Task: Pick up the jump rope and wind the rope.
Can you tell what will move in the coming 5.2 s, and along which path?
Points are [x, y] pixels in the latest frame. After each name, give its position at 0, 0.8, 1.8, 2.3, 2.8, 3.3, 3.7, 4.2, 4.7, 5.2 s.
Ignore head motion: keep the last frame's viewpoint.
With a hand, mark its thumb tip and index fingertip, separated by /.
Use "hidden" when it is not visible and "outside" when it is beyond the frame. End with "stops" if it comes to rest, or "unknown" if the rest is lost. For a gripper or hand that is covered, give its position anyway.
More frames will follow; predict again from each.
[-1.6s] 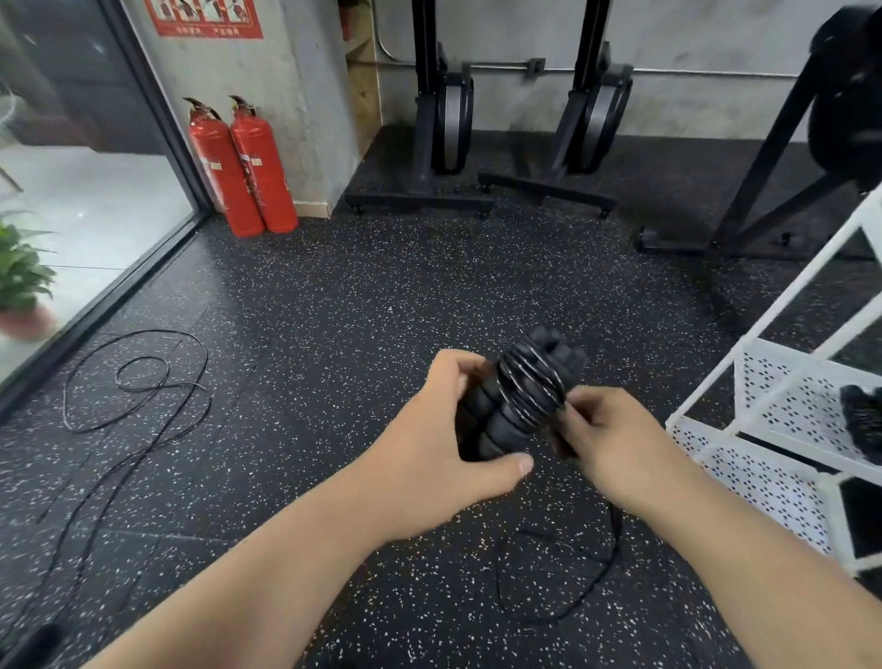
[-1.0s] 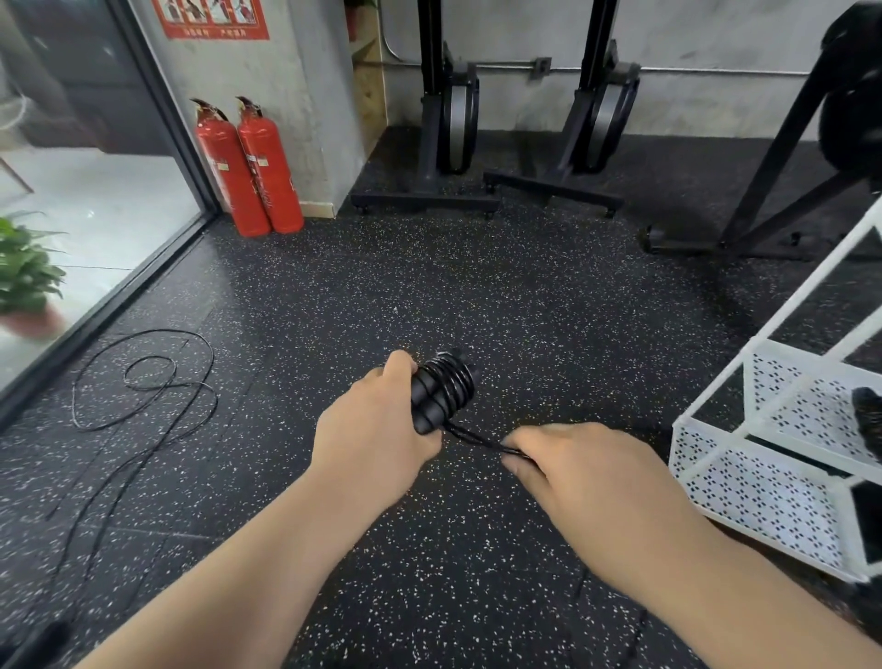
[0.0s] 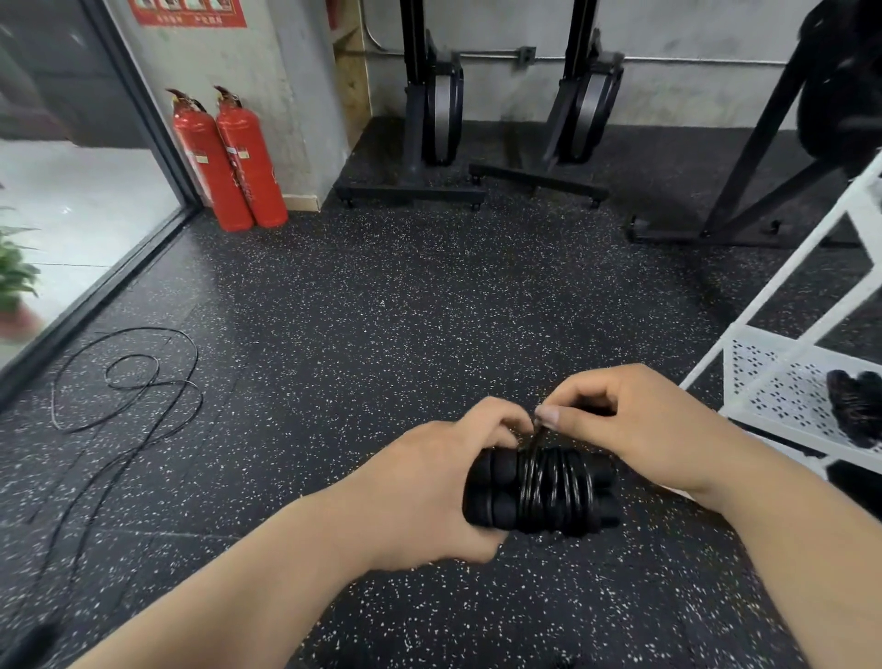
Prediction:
black jump rope: [542, 491] [454, 382] [525, 483] [554, 484] [522, 402] [435, 383] [464, 432] [529, 516] [548, 449] [469, 383]
left hand: [507, 529]/[536, 432] [471, 427]/[444, 379] [496, 505]/[505, 457] [523, 531]/[553, 369] [517, 462]/[511, 368] [448, 426]/[431, 401] [450, 476]/[442, 448] [481, 523]/[504, 494] [505, 516]/[540, 380] [479, 426]/[471, 389]
right hand: [538, 412]/[539, 425] [491, 443]/[497, 463] [509, 419]/[527, 429] [538, 401]/[549, 426] [543, 418]/[548, 451] [497, 452]/[499, 464] [494, 437]/[508, 447] [514, 459]/[552, 460] [561, 414]/[564, 454] [499, 451]/[502, 463]

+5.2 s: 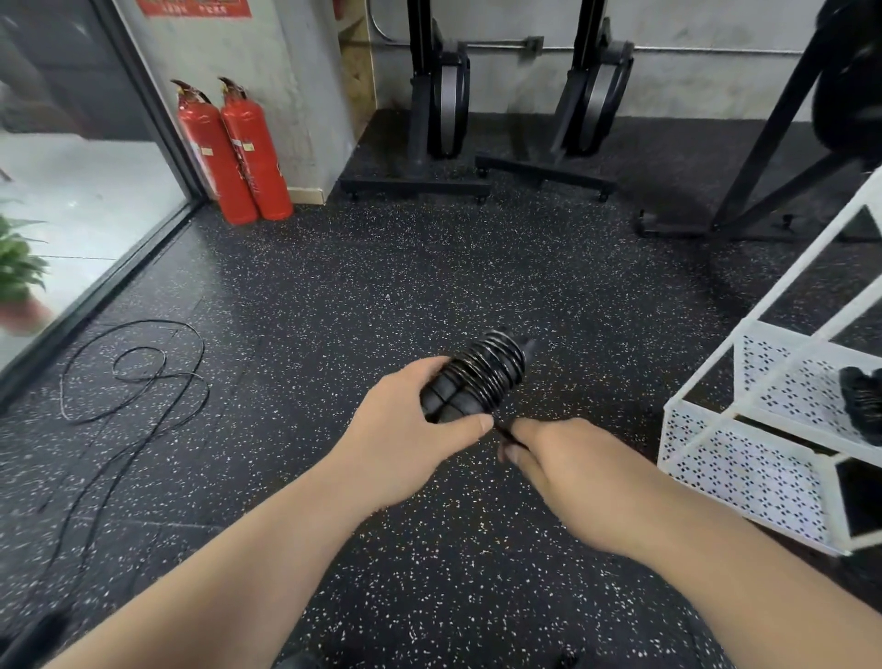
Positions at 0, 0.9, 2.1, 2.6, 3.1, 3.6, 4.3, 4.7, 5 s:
black jump rope: [477, 378] [473, 432] [514, 469] [488, 402] [465, 390] [448, 413] [453, 403] [454, 410] [470, 413]
left hand: [487, 421]/[479, 384] [477, 475]/[447, 449] [511, 495]/[508, 396] [480, 361]/[464, 360] [427, 368]/[481, 385] [440, 363]/[457, 383] [441, 341]/[481, 358] [437, 347]/[478, 365] [462, 362]/[485, 377]
right hand: [507, 447]/[509, 458] [505, 467]/[521, 486] [523, 445]/[520, 430] [518, 381]/[518, 384] [470, 401]/[483, 390] [456, 406]/[446, 397] [509, 361]/[514, 345] [496, 374]/[495, 355] [493, 380]/[485, 358]

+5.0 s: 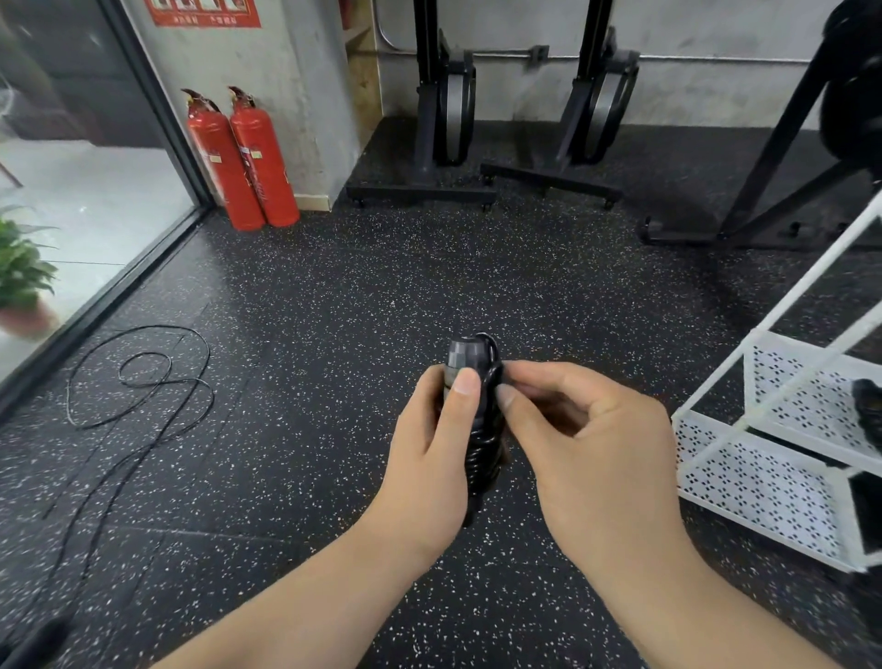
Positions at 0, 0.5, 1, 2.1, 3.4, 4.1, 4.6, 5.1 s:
black jump rope: [481, 428] [488, 442] [482, 431] [501, 431] [485, 435] [469, 429] [467, 420] [483, 415]
left hand: [472, 375]/[495, 389] [479, 383]/[506, 392] [475, 381]/[500, 387] [501, 392]/[510, 410] [487, 371]/[513, 405] [467, 361]/[512, 410] [463, 347]/[485, 381] [460, 377]/[487, 372]
right hand: [505, 394]/[496, 372] [500, 389]/[490, 369] [494, 388]/[493, 372] [513, 394]/[522, 367] [516, 379]/[517, 378] [508, 385]/[498, 378] [495, 396]/[474, 403] [532, 352]/[495, 360]

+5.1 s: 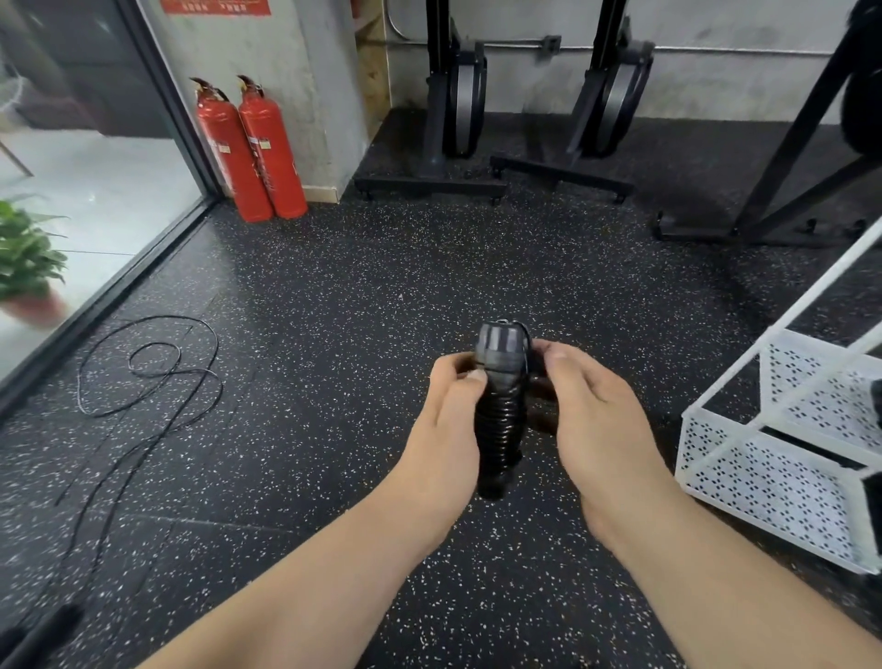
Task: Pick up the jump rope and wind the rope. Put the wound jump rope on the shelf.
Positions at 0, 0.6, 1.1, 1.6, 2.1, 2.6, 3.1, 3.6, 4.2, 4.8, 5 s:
black jump rope: [500, 410] [525, 426] [575, 391] [732, 434] outside outside outside [862, 390] [870, 404] stops
left hand: [478, 371]/[504, 366] [502, 382]/[527, 422] [551, 333]/[579, 375] [776, 419]/[736, 426] outside outside [832, 451]/[854, 404] [804, 466]/[827, 415] [783, 451]/[796, 405] [625, 495]/[625, 428] [514, 513]/[507, 446]
right hand: [552, 347]/[514, 354] [559, 345]/[499, 380] [625, 338]/[579, 354] [803, 399]/[753, 382] outside outside [864, 416]/outside [851, 410]/outside [855, 413]/outside [674, 443]/[703, 395] [558, 471]/[587, 402]

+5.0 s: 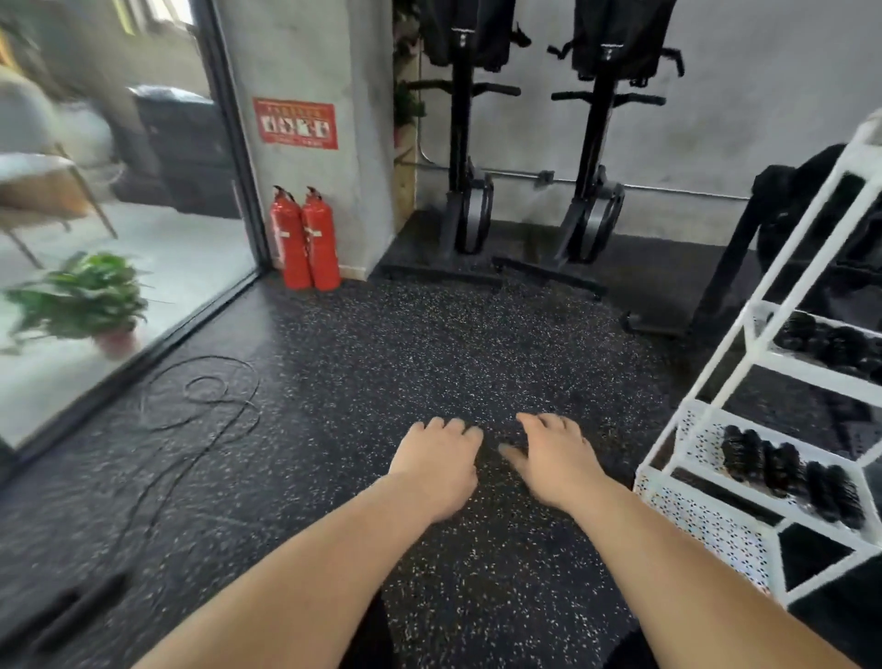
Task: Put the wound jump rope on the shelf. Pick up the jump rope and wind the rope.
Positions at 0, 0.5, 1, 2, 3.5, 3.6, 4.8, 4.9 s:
black jump rope: [186, 457] [186, 457] [186, 457] [186, 457] [270, 523] [306, 482] [520, 381] [512, 406]
left hand: [473, 461]/[473, 427] [320, 461]/[312, 442] [193, 517]/[181, 507] [108, 599]/[87, 583] [243, 517]/[228, 498] [272, 483]/[257, 461] [531, 406]/[513, 355] [520, 425]/[506, 362]
right hand: [500, 441]/[523, 410] [351, 452]/[360, 420] [228, 491]/[237, 456] [164, 564]/[162, 534] [252, 501]/[247, 458] [282, 469]/[276, 422] [553, 377]/[548, 359] [542, 403]/[536, 383]

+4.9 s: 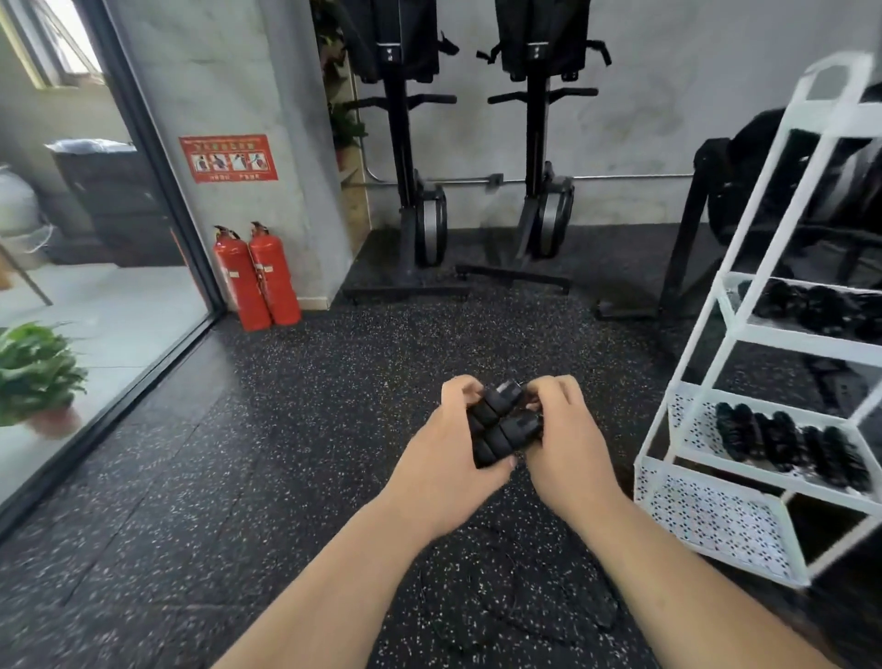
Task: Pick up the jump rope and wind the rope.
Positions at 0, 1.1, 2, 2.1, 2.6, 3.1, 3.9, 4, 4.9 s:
black jump rope: [502, 423] [427, 387] [456, 408] [444, 397] [442, 405] [420, 402] [443, 413] [432, 407] [442, 410]
left hand: [512, 459]/[484, 389] [462, 437]/[437, 406] [460, 453]/[449, 428] [444, 439]/[435, 418] [472, 435]/[464, 424] [438, 418]/[435, 402] [475, 434]/[479, 413] [456, 423]/[459, 405] [475, 428]/[476, 410]
right hand: [532, 428]/[521, 407] [445, 412]/[454, 414] [492, 442]/[487, 436] [486, 422]/[489, 434] [496, 415]/[504, 437] [481, 426]/[492, 449] [474, 431]/[474, 441] [478, 426]/[487, 446] [474, 432]/[471, 440]

